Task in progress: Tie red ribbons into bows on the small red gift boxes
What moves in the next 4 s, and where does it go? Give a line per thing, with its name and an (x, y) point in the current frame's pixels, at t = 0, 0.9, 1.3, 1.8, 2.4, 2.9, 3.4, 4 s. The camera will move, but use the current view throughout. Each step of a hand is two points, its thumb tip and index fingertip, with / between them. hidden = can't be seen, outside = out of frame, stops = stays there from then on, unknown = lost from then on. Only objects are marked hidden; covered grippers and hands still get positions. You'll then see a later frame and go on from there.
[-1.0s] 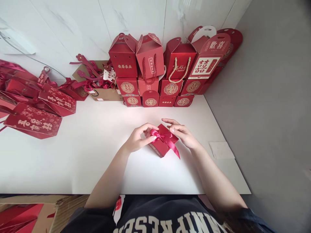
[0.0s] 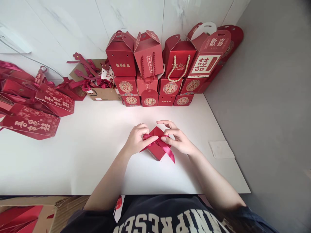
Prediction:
left hand: (157, 138)/(144, 140) (159, 142)/(146, 143) (153, 138)/(144, 142) (152, 138)/(141, 142) (149, 136)/(140, 141) (147, 136)/(140, 142) (143, 137)/(139, 144) (142, 131)/(138, 136)
right hand: (162, 138)/(167, 144) (164, 138)/(169, 144) (165, 133)/(168, 140) (165, 134)/(173, 141) (166, 133)/(173, 141) (167, 132)/(172, 140) (172, 145)/(176, 154) (175, 142)/(176, 145)

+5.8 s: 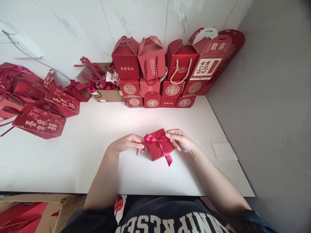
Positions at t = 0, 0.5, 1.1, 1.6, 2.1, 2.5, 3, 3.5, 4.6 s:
small red gift box with ribbon bow: (159, 144) (160, 145) (162, 145) (163, 147) (162, 146) (140, 139) (132, 140) (90, 117) (75, 116)
left hand: (145, 147)/(140, 156) (147, 153)/(149, 159) (161, 139)/(160, 137) (163, 143)/(161, 143) (148, 135)/(149, 132) (123, 119)/(126, 122) (124, 154)/(128, 122) (88, 127)/(65, 122) (136, 112)/(121, 108)
right hand: (165, 134)/(172, 141) (169, 129)/(175, 141) (166, 134)/(172, 141) (167, 133)/(170, 142) (174, 125)/(172, 134) (169, 158)/(158, 153) (162, 151)/(158, 150) (161, 151)/(159, 151) (180, 107)/(191, 102)

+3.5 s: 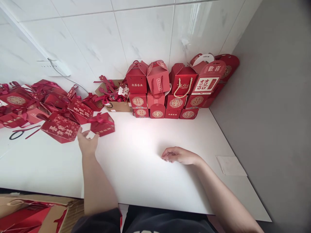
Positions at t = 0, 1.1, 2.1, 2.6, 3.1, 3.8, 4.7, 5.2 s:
small red gift box with ribbon bow: (103, 124) (92, 122) stops
red gift box with white double-happiness panel: (208, 78) (208, 78) (225, 73) (155, 137) (162, 140) (156, 142) (160, 144) (160, 144)
left hand: (100, 133)/(83, 128) (143, 121)/(130, 117) (147, 125)/(137, 120) (140, 125)/(152, 124) (148, 128)/(156, 132) (157, 145)/(154, 145) (154, 151)/(153, 145) (155, 144)/(156, 132)
right hand: (166, 159)/(164, 160) (185, 118)/(196, 114) (206, 90)/(251, 74) (164, 150)/(172, 127) (166, 150)/(171, 129) (165, 166)/(160, 148) (170, 157)/(172, 146) (169, 153)/(168, 146)

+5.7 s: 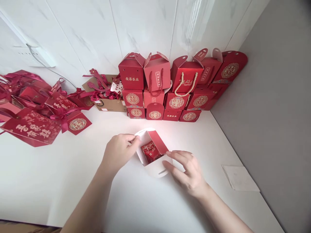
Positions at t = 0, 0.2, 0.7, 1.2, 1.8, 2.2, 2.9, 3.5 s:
red gift box with white double-happiness panel: (153, 151) (153, 148) (163, 147) (160, 143) (154, 134) (157, 138) (156, 136) (153, 138)
red candy packet: (151, 151) (151, 151) (151, 151) (158, 139) (162, 132) (167, 130) (155, 138) hidden
left hand: (137, 138)/(142, 142) (138, 144)/(147, 133) (147, 148)/(162, 136) (147, 145)/(158, 131) (142, 139)/(147, 124) (145, 141)/(151, 126) (145, 136)/(150, 123) (148, 135)/(144, 123)
right hand: (170, 164)/(164, 163) (164, 170)/(163, 148) (175, 152)/(177, 139) (164, 150)/(157, 147) (161, 137)/(157, 130) (168, 127)/(162, 128) (163, 132)/(162, 129) (156, 161)/(154, 151)

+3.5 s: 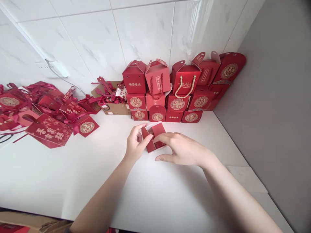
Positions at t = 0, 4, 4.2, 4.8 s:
red gift box with white double-happiness panel: (155, 138) (158, 151) stops
long red satin ribbon: hidden (150, 127) (153, 131) (158, 155)
left hand: (151, 135)/(147, 124) (146, 121)/(149, 122) (152, 130)/(153, 133) (154, 154)/(155, 157)

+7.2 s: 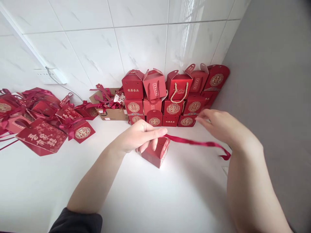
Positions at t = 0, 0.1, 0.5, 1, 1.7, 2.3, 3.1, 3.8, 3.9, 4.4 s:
red gift box with white double-happiness panel: (156, 151) (156, 151) (156, 151) (158, 144) (158, 142) stops
long red satin ribbon: (194, 142) (190, 156) (174, 163) (181, 157) (174, 160) (173, 160) (171, 160) stops
left hand: (167, 131)/(152, 151) (167, 127)/(155, 149) (162, 121)/(159, 139) (162, 143)/(164, 143) (163, 140)/(164, 138) (163, 141)/(163, 140) (163, 141)/(162, 140) (163, 141)/(163, 140) (163, 141)/(163, 140) (164, 133)/(161, 141)
right hand: (199, 118)/(201, 123) (187, 126)/(189, 127) (174, 132)/(171, 136) (179, 140)/(180, 153) (167, 145)/(177, 155) (168, 143)/(173, 157) (170, 147)/(176, 160) (168, 145)/(171, 158) (169, 145)/(171, 158) (167, 144)/(168, 155)

